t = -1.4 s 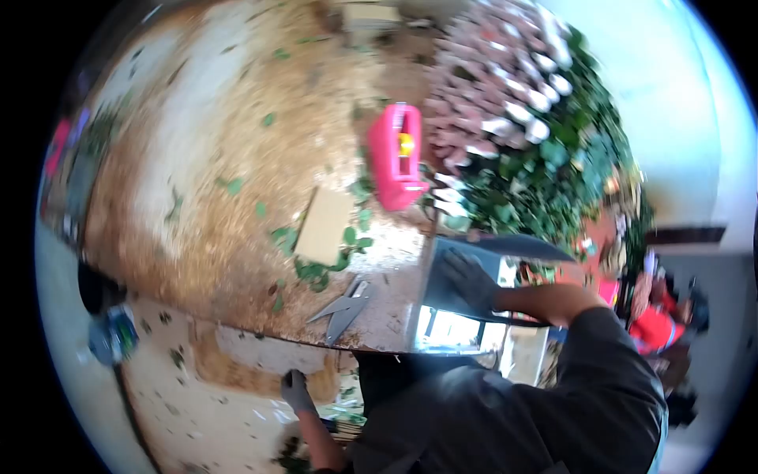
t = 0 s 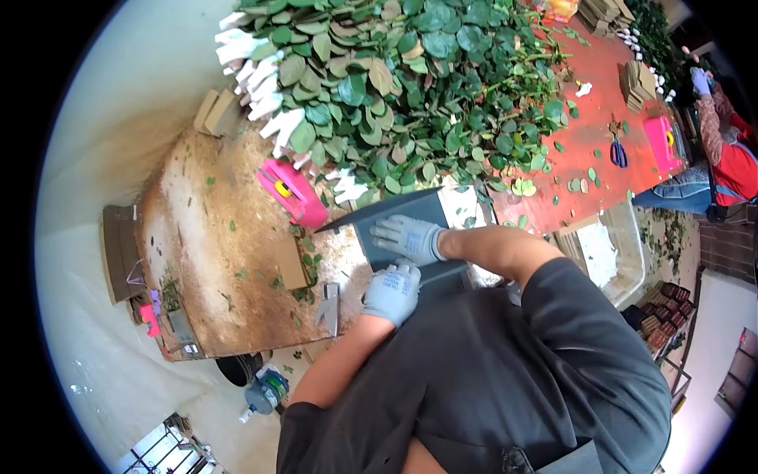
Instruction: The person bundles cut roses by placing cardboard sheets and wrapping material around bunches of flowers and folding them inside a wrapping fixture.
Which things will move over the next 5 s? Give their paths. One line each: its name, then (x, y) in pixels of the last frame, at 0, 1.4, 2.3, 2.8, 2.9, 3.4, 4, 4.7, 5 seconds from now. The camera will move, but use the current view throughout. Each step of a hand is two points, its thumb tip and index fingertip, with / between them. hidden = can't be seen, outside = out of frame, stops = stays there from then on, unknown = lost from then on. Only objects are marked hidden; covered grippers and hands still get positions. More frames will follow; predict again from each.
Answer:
dark corrugated wrapping sheet: (405, 237) (390, 217) (397, 220) stops
small brown cardboard sheet: (291, 263) (291, 263) (269, 259) (387, 252) (390, 250) (391, 246) (385, 249) stops
left hand: (416, 289)/(410, 277) (410, 290)/(404, 285) (278, 264)/(253, 262) (386, 257)/(385, 250) (385, 259)/(382, 249) (369, 282)/(374, 258) (366, 283)/(374, 257) (231, 156)/(220, 155) (234, 126)/(214, 136)
right hand: (400, 262)/(377, 240) (399, 265)/(376, 243) (398, 264)/(376, 241) (401, 260)/(382, 239) (392, 251)/(392, 243) (391, 242)/(405, 239) (388, 254)/(378, 221) (391, 260)/(387, 229) (390, 262)/(395, 241)

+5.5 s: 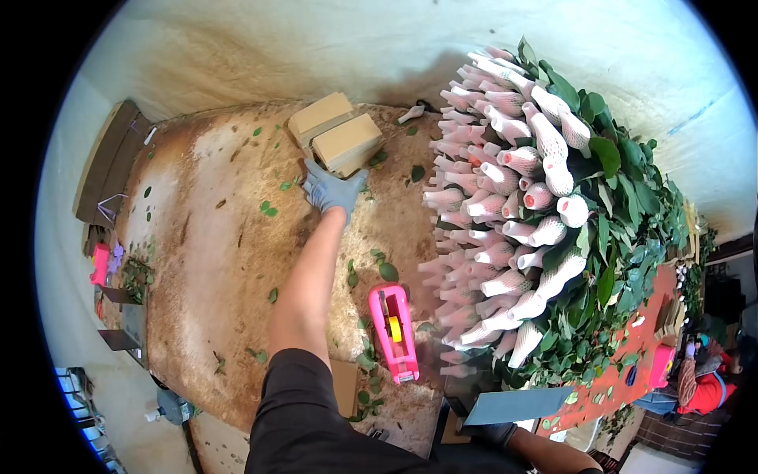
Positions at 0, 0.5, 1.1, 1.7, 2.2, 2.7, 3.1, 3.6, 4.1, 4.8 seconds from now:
stack of brown cardboard sheets: (348, 146) (341, 165) (294, 345) (318, 384) stops
long-stemmed rose: hidden hidden hidden hidden hidden hidden hidden (616, 256) (713, 291) (707, 251)
left hand: (363, 173)/(305, 161) (354, 194)/(302, 175) (313, 370)/(256, 354) (327, 419)/(282, 405) outside/(476, 459) (461, 446)/(449, 434) stops
right hand: (458, 431)/(465, 413) (463, 430)/(459, 412) (460, 435)/(465, 402) (462, 438)/(468, 404) (469, 439)/(472, 407) (508, 468)/(504, 458) (639, 299)/(641, 279) (629, 268)/(628, 252) (732, 289)/(740, 279) (710, 260)/(727, 232)

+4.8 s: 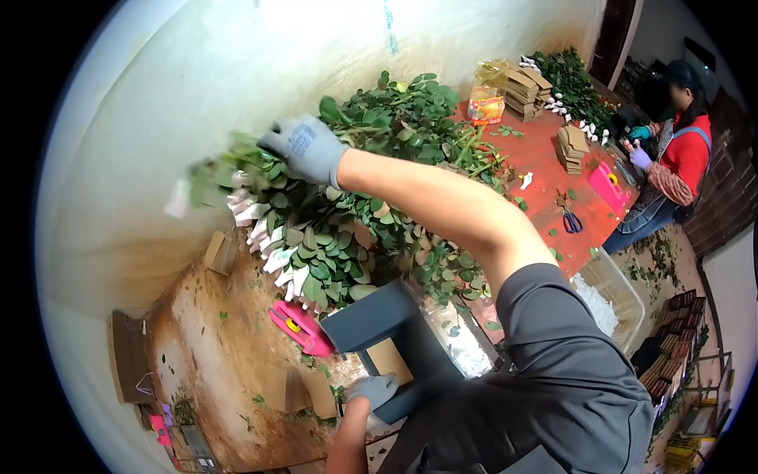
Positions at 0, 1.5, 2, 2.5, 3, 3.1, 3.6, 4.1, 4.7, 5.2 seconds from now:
long-stemmed rose: (278, 154) (436, 367) (437, 367) (433, 363) (432, 360) (432, 360) (432, 360) (432, 360) hidden hidden
long-stemmed rose: hidden hidden hidden hidden hidden hidden hidden (414, 252) (428, 337) (431, 342)
white mesh bud sleeve: (179, 198) (388, 384) (385, 382) (355, 384) stops
white mesh bud sleeve: hidden hidden hidden hidden hidden hidden hidden hidden (351, 394) (375, 365)
left hand: (395, 382)/(392, 377) (378, 387)/(378, 383) (383, 387)/(376, 386) (392, 401)/(385, 382) (411, 403)/(408, 392) (409, 403)/(406, 390) (409, 403)/(402, 384) stops
right hand: (283, 153)/(262, 141) (408, 374)/(396, 371) (406, 371)/(393, 368) (399, 377)/(394, 376) (448, 340)/(443, 333) (468, 345)/(461, 338) (471, 334)/(465, 326) (417, 247)/(417, 242) (454, 315)/(447, 309) (421, 347)/(412, 342)

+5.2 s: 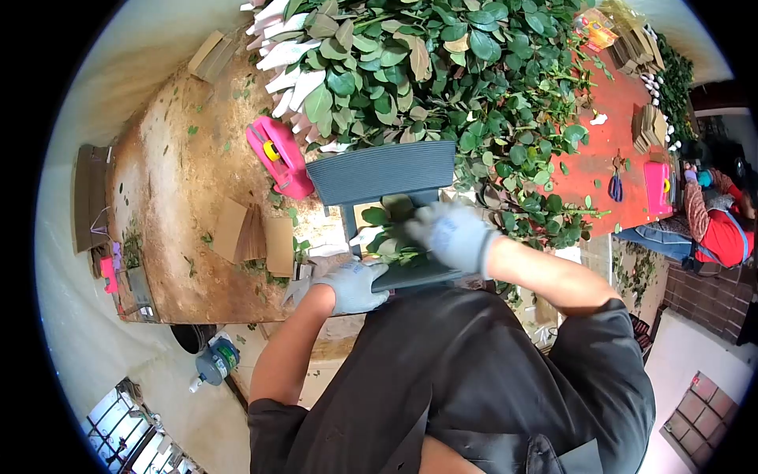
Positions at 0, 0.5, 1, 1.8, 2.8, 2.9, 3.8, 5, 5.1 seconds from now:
long-stemmed rose: (444, 233) (448, 228) (451, 227) (475, 215) hidden hidden hidden hidden hidden
long-stemmed rose: hidden hidden hidden hidden (422, 11) outside outside (462, 210) (460, 212)
white mesh bud sleeve: (365, 237) (367, 247) (370, 245) hidden hidden hidden hidden (322, 241) (322, 241)
white mesh bud sleeve: hidden hidden hidden hidden hidden hidden (312, 49) (375, 224) (372, 233)
left hand: (390, 295)/(384, 267) (387, 296)/(383, 270) (361, 253)/(354, 246) (391, 304)/(388, 256) (388, 300)/(382, 257) stops
right hand: (432, 236)/(422, 224) (394, 245)/(380, 236) (393, 242)/(376, 230) (383, 250)/(376, 241) (398, 8)/(395, 2) outside outside (449, 223)/(439, 206) (443, 222)/(434, 210)

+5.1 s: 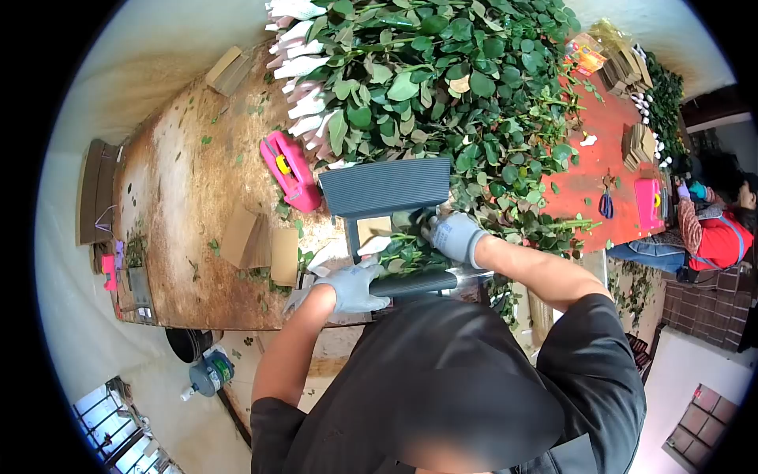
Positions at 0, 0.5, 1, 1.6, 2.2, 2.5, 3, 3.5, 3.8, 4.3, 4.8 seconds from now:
long-stemmed rose: (456, 228) (449, 230) (446, 224) (443, 236) (443, 231) (442, 231) (449, 231) (463, 242) hidden hidden hidden
long-stemmed rose: hidden hidden hidden hidden hidden hidden hidden hidden hidden (444, 55) (448, 78)
white mesh bud sleeve: (374, 245) (366, 238) (367, 237) (368, 240) (316, 242) (313, 240) hidden hidden hidden hidden hidden
white mesh bud sleeve: hidden hidden hidden hidden hidden hidden hidden hidden hidden (301, 68) (317, 127)
left hand: (387, 305)/(382, 267) (386, 303)/(378, 269) (387, 302)/(379, 267) (366, 250)/(358, 233) (323, 248)/(315, 248) (366, 274)/(368, 259) (373, 271)/(379, 260) stops
right hand: (440, 237)/(432, 226) (433, 238)/(427, 233) (399, 239)/(390, 231) (395, 242)/(377, 230) (393, 240)/(374, 229) (391, 245)/(372, 235) (391, 245)/(373, 233) (450, 243)/(452, 229) (467, 128)/(462, 117) (428, 76)/(424, 70) (439, 79)/(435, 76)

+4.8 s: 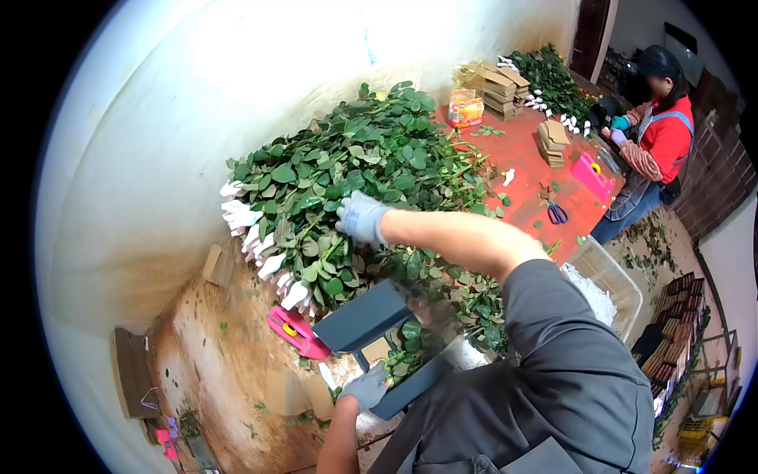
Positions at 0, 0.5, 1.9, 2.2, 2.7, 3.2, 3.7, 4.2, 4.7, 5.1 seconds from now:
long-stemmed rose: (361, 219) (382, 163) (432, 317) (437, 319) (433, 318) (436, 317) (441, 314) hidden hidden hidden
long-stemmed rose: hidden hidden hidden hidden hidden hidden hidden (363, 218) (371, 215) (364, 238)
white mesh bud sleeve: (295, 296) (256, 258) (372, 360) (369, 358) (326, 375) stops
left hand: (387, 383)/(386, 372) (386, 382)/(387, 370) (382, 381)/(383, 370) (364, 357)/(359, 352) (331, 383)/(325, 384) (383, 382)/(387, 366) (387, 378)/(383, 360) stops
right hand: (352, 227)/(350, 225) (390, 161)/(371, 151) (391, 348)/(376, 342) (388, 347)/(373, 342) (386, 347)/(374, 341) (387, 347)/(382, 342) (386, 352)/(383, 349) (344, 241)/(344, 237) (363, 222)/(361, 219) (369, 234)/(365, 230)

